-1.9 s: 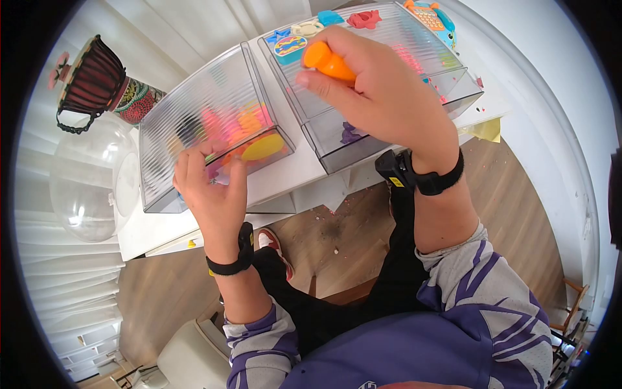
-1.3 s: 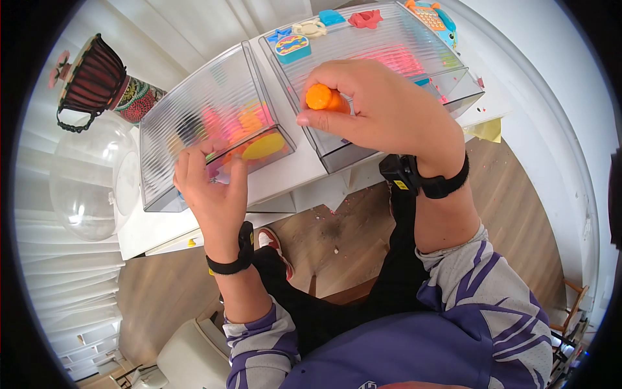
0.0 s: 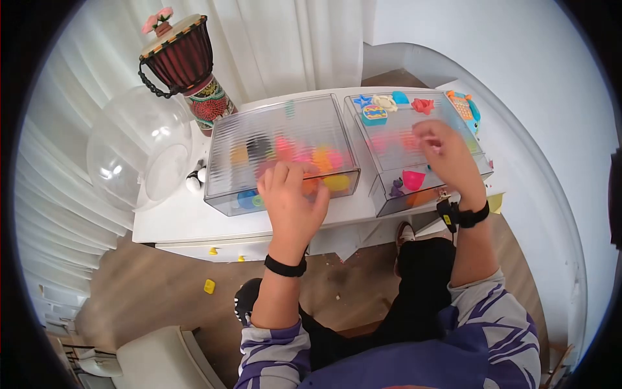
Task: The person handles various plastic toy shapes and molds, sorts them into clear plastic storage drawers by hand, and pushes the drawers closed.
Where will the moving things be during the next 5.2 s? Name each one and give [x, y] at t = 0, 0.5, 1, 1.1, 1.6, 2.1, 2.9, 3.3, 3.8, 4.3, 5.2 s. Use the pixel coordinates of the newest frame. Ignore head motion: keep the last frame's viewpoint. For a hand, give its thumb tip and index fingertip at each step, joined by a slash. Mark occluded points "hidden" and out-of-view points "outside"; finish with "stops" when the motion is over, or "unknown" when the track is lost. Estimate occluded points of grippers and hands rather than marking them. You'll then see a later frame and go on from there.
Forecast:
red plastic mold: [423, 105] [424, 125] [418, 142] [423, 139] [423, 131] [423, 149] [400, 154] [409, 167] [398, 198] stops
small teal tub with printed lid: [374, 115] [374, 115] [374, 115] [374, 115] [374, 115] [374, 115] [374, 115] [374, 115] [374, 115] [374, 115] [391, 132]
right hand: [417, 149]/[412, 135] [428, 136]/[424, 118] [415, 155]/[421, 136] [417, 147]/[424, 127] [418, 138]/[418, 121] [430, 125]/[422, 141] [407, 150]/[410, 150] [413, 164]/[418, 164] [410, 166]/[414, 154] [376, 164]/[383, 140] [382, 152]/[384, 127]

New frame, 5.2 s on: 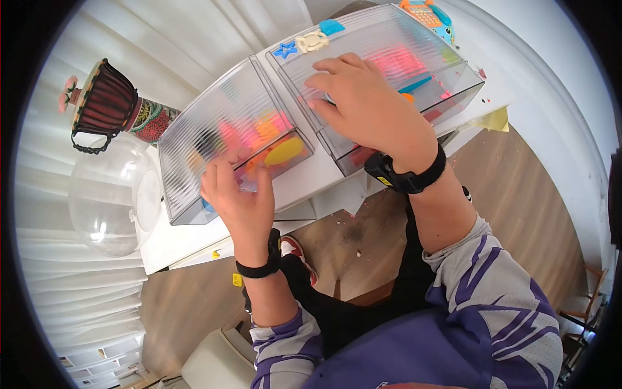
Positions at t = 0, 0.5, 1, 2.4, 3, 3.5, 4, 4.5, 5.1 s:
small teal tub with printed lid: [324, 74] [339, 82] [365, 81] [359, 120] [339, 114] [327, 112] stops
cream plastic mold: [312, 42] [312, 42] [312, 42] [312, 42] [312, 42] [312, 42] [319, 47] [325, 53] [347, 63]
right hand: [316, 104]/[308, 72] [331, 100]/[333, 71] [333, 70]/[336, 75] [361, 119]/[342, 110] [350, 117]/[338, 107] [337, 103]/[341, 81] [290, 69]/[279, 39] [318, 72]/[313, 52] [346, 84]/[326, 58]

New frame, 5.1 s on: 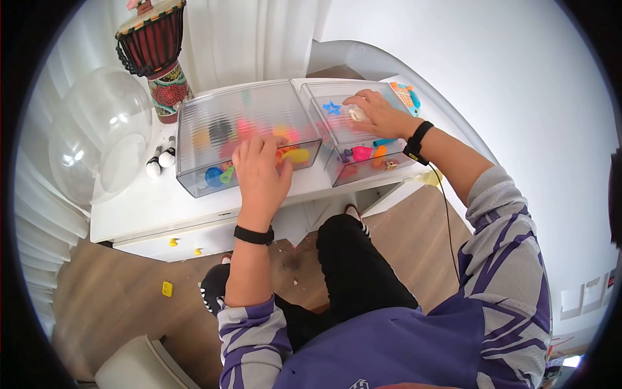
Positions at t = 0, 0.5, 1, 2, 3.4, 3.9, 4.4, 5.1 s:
cream plastic mold: [357, 114] [364, 113] [366, 116] [287, 137] [283, 138] [249, 145] [261, 142] [279, 142]
blue handbag-shaped mold: hidden hidden hidden hidden [307, 145] [324, 121] [332, 116] [368, 118]
blue star cutter: [332, 109] [332, 109] [332, 109] [267, 138] hidden hidden hidden [265, 148]
left hand: [285, 159]/[282, 143] [284, 161]/[283, 143] [283, 161]/[283, 144] [276, 143]/[291, 127] [253, 143]/[279, 132] [223, 149]/[238, 132] [234, 144]/[252, 133] [255, 141]/[269, 132]
right hand: [352, 126]/[345, 106] [355, 125]/[360, 110] [360, 121]/[365, 112] [274, 147]/[277, 127] [294, 156]/[307, 115] [304, 134]/[306, 119] [336, 116]/[317, 104] [365, 124]/[357, 112]

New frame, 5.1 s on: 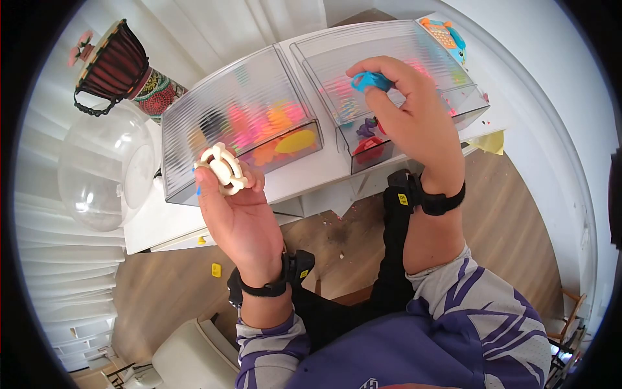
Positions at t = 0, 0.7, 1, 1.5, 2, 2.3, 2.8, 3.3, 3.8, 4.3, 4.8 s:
cream plastic mold: [222, 168] [263, 149] [254, 155] [282, 173] [277, 146] [368, 102] [377, 114] [378, 133] stops
blue handbag-shaped mold: [371, 83] [394, 121] [402, 137] stops
blue star cutter: [198, 190] [226, 178] [217, 181] [233, 172] [220, 176] [242, 165] [259, 155] [299, 155] [298, 157] [369, 119] [353, 133]
left hand: [193, 176]/[216, 150] [226, 165]/[236, 140] [217, 170]/[233, 139] [233, 163]/[245, 139] [223, 167]/[230, 142] [249, 159]/[243, 134] [258, 158]/[266, 138] [300, 161]/[295, 139] [278, 157]/[290, 144] [267, 159]/[274, 136] [278, 157]/[286, 137]
right hand: [371, 91]/[356, 74] [261, 174]/[261, 134] [270, 156]/[259, 143] [295, 117]/[281, 117] [287, 135]/[285, 125] [376, 96]/[366, 88] [388, 106]/[373, 96] [315, 145]/[307, 134] [321, 156]/[313, 144] [383, 119]/[381, 113] [399, 117]/[401, 116]

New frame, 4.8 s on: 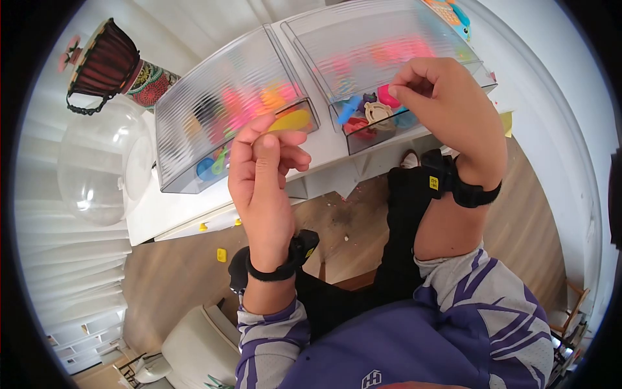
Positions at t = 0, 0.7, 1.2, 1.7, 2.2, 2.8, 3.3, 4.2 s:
blue star cutter: [349, 109] [389, 110] stops
clear plastic storage drawer: [406, 114] [406, 114] [406, 114] [406, 114] [387, 91] [391, 83] stops
left hand: [264, 138]/[273, 116] [279, 139]/[289, 130] [326, 150]/[319, 154] [320, 147]/[314, 154] [321, 146]/[315, 150] [322, 140]/[315, 142] [320, 141]/[312, 141] [318, 140]/[308, 140]
right hand: [400, 91]/[402, 90] [376, 67]/[430, 94] [349, 110]/[377, 112] [329, 89]/[355, 98] [403, 100]/[414, 70] [455, 164]/[455, 149] [453, 242]/[452, 239] [447, 244]/[444, 242]

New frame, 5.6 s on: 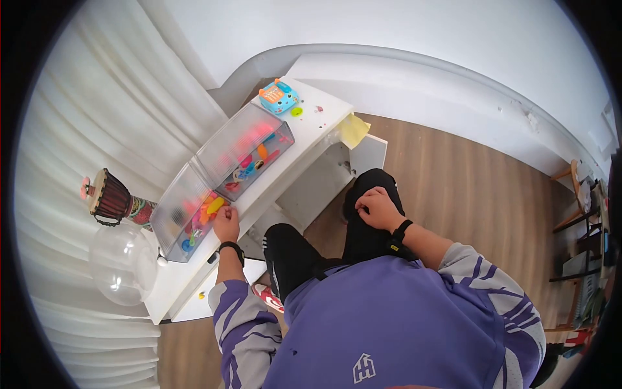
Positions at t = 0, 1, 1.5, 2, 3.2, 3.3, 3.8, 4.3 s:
left hand: [233, 207]/[232, 211] [231, 213]/[229, 217] [235, 213]/[231, 216] [239, 216]/[235, 214] stops
right hand: [361, 210]/[358, 209] [352, 212]/[349, 212] [348, 218]/[344, 218] [341, 218]/[338, 217] [340, 225]/[334, 217] [339, 224]/[333, 216] [342, 223]/[335, 212] [344, 224]/[337, 211]

